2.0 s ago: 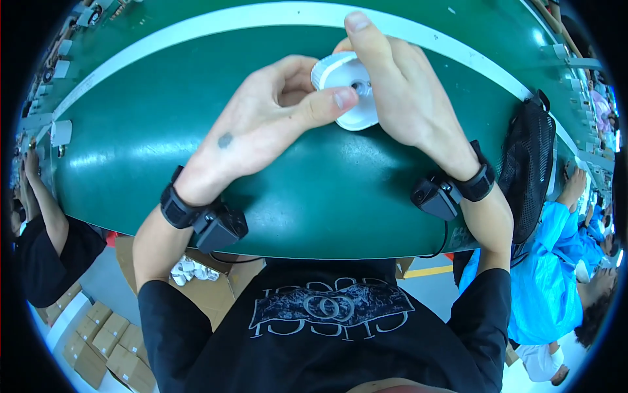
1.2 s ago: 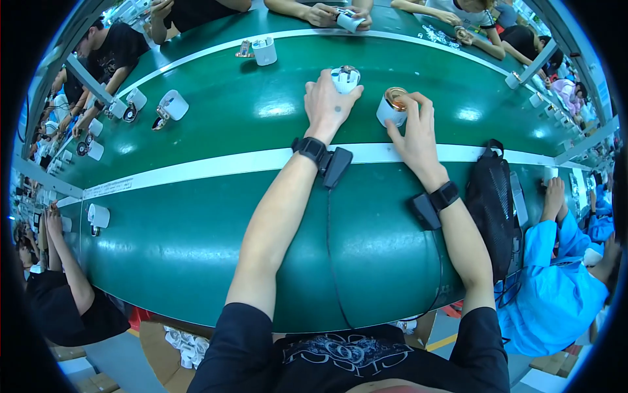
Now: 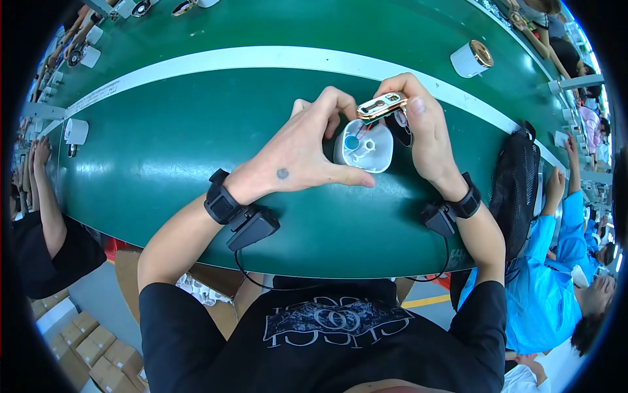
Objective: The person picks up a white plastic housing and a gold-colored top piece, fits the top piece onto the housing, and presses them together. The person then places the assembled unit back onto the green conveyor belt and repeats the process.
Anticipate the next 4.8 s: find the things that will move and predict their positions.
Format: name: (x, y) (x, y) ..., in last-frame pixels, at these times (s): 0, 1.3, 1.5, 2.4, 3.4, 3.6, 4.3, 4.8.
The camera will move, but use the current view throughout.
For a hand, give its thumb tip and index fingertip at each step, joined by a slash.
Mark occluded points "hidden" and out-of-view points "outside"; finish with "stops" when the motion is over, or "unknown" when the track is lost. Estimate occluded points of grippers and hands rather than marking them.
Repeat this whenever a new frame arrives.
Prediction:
white plastic housing: (364, 146) (339, 165) (341, 168) (342, 168) (338, 168) (345, 161) stops
gold top piece: (387, 107) (350, 158) (339, 158) (330, 167) (333, 160) (343, 147) (357, 127) (368, 126)
left hand: (352, 182)/(349, 114) (350, 190)/(347, 144) (348, 193)/(342, 148) (344, 192)/(338, 154) (349, 194)/(337, 150) (352, 188)/(349, 139) (337, 149)/(357, 131) (337, 152)/(351, 145)
right hand: (410, 93)/(377, 102) (329, 171)/(352, 134) (321, 169)/(346, 133) (322, 193)/(341, 133) (319, 195)/(333, 122) (331, 184)/(343, 113) (358, 143)/(358, 105) (383, 124)/(361, 107)

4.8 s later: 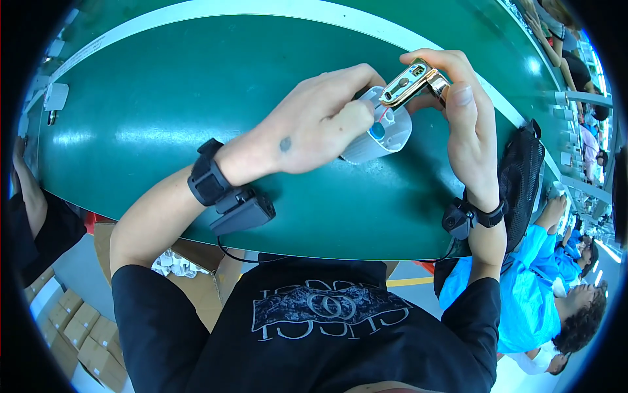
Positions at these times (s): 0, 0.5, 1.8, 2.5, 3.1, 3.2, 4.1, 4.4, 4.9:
white plastic housing: (379, 128) (389, 135) (402, 128) (413, 101) (417, 94) (422, 97) (383, 118) (375, 123) (369, 131)
gold top piece: (420, 82) (419, 86) (422, 73) (434, 56) (443, 73) (447, 78) (422, 92) (406, 99) (386, 114)
left hand: (368, 110)/(380, 105) (379, 117)/(383, 108) (398, 110)/(386, 91) (399, 90)/(398, 77) (413, 90)/(403, 36) (417, 106)/(408, 36) (386, 145)/(396, 79) (384, 150)/(379, 90) (367, 157)/(366, 101)
right hand: (448, 82)/(408, 58) (443, 88)/(412, 62) (433, 80)/(421, 52) (470, 51)/(440, 40) (461, 79)/(459, 69) (460, 83)/(461, 73) (398, 99)/(421, 65) (380, 106)/(408, 69) (353, 122)/(392, 79)

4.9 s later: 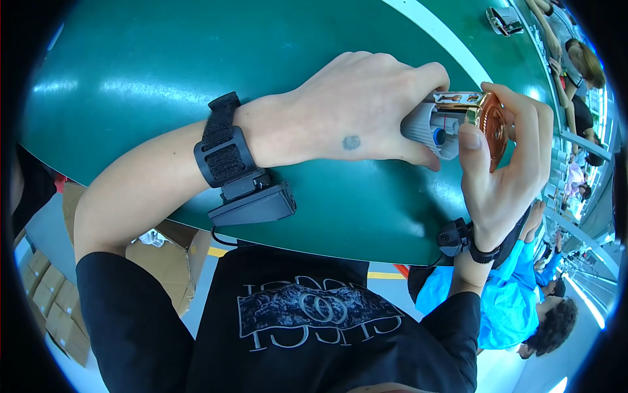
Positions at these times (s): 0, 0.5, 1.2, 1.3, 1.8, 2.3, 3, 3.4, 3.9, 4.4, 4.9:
white plastic housing: (432, 129) (428, 131) (428, 132) (428, 132) (425, 131) (421, 133) (426, 139) (425, 142) (410, 133) (541, 101) (553, 100)
gold top piece: (485, 123) (465, 108) (461, 111) (462, 110) (458, 112) (456, 125) (472, 130) (465, 143) (435, 133) (545, 68) (559, 70)
left hand: (423, 157)/(437, 95) (420, 163)/(409, 105) (420, 164)/(404, 108) (420, 164)/(404, 108) (416, 161)/(407, 105) (423, 152)/(444, 93) (414, 154)/(429, 100) (407, 163)/(415, 110) (404, 153)/(410, 102) (537, 139)/(501, 89) (535, 132)/(536, 62)
right hand: (460, 120)/(488, 86) (467, 116)/(481, 85) (450, 122)/(475, 87) (459, 116)/(476, 86) (443, 119)/(472, 88) (429, 117)/(459, 92) (445, 139)/(479, 99) (428, 162)/(474, 105) (391, 149)/(439, 97) (560, 133)/(548, 61) (582, 99)/(557, 63)

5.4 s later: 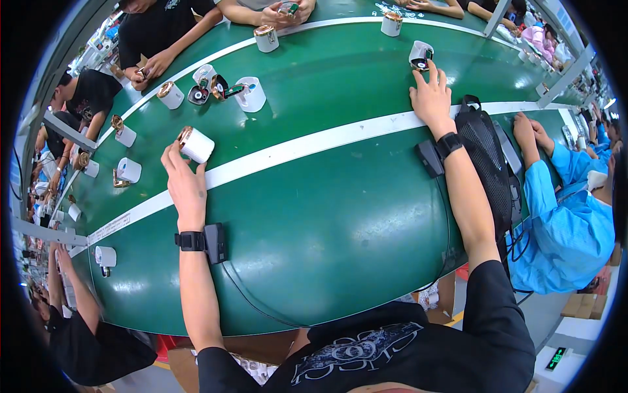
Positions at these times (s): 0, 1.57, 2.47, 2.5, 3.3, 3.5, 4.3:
white plastic housing: (421, 52) (279, 238) (291, 242) stops
gold top piece: (421, 64) (328, 179) (337, 182) (338, 182) (340, 198) stops
left hand: (201, 165)/(175, 142) (293, 246)/(284, 224) (293, 244)/(283, 221) (294, 245)/(283, 221) (306, 256)/(290, 224) (302, 255)/(289, 223) (303, 254)/(283, 220)
right hand: (415, 87)/(419, 70) (294, 206)/(280, 198) (293, 238)/(300, 211) (295, 237)/(303, 211) (287, 252)/(282, 218) (286, 252)/(282, 219) (288, 246)/(277, 219)

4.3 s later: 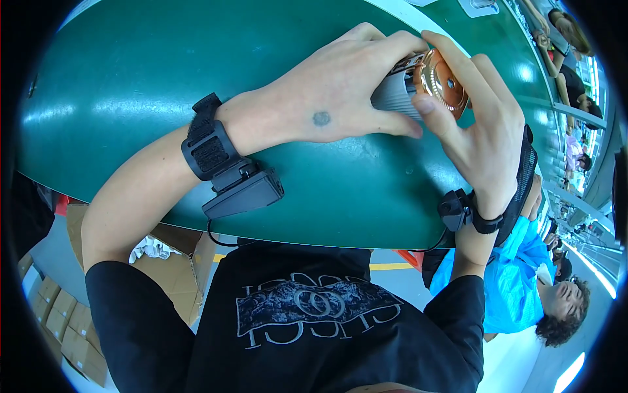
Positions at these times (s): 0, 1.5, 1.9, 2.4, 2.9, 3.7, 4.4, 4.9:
white plastic housing: (397, 93) (400, 81) (405, 82) (401, 86) (403, 88) (400, 52) outside (511, 34)
gold top piece: (440, 84) (431, 30) (439, 39) (435, 40) (433, 40) (424, 17) outside (529, 33)
left hand: (409, 120)/(429, 48) (459, 98)/outside (453, 101)/outside (449, 111)/outside (436, 114)/(441, 4) (470, 40)/outside unknown
right hand: (420, 92)/(434, 38) (467, 66)/(459, 32) (464, 76)/(471, 45) (456, 86)/(427, 43) (439, 77)/(423, 42) (444, 80)/(470, 6) (545, 9)/outside (552, 33)/(571, 46)

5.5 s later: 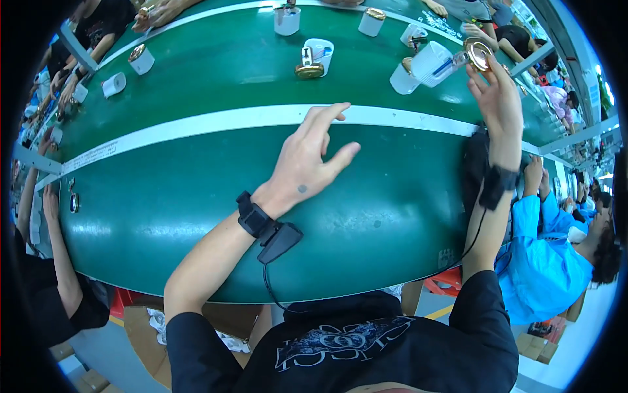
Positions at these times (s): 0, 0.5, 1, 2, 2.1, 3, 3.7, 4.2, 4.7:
white plastic housing: (431, 64) (341, 171) (341, 188) (347, 192) (345, 194) (356, 190) (356, 193) (349, 191) (361, 157)
gold top piece: (477, 54) (353, 162) (334, 174) (335, 186) (334, 187) (343, 188) (354, 191) (349, 191) (356, 132)
left hand: (358, 155)/(343, 108) (348, 193)/(334, 150) (346, 201)/(342, 161) (346, 194)/(349, 178) (346, 195)/(349, 178) (361, 204)/(355, 174) (361, 212)/(352, 181) (357, 208)/(350, 178) (368, 180)/(355, 152)
right hand: (493, 58)/(480, 53) (372, 151)/(345, 132) (351, 177)/(342, 146) (350, 192)/(349, 163) (350, 192)/(347, 164) (362, 201)/(360, 160) (370, 211)/(354, 166) (360, 215)/(346, 169) (348, 191)/(353, 122)

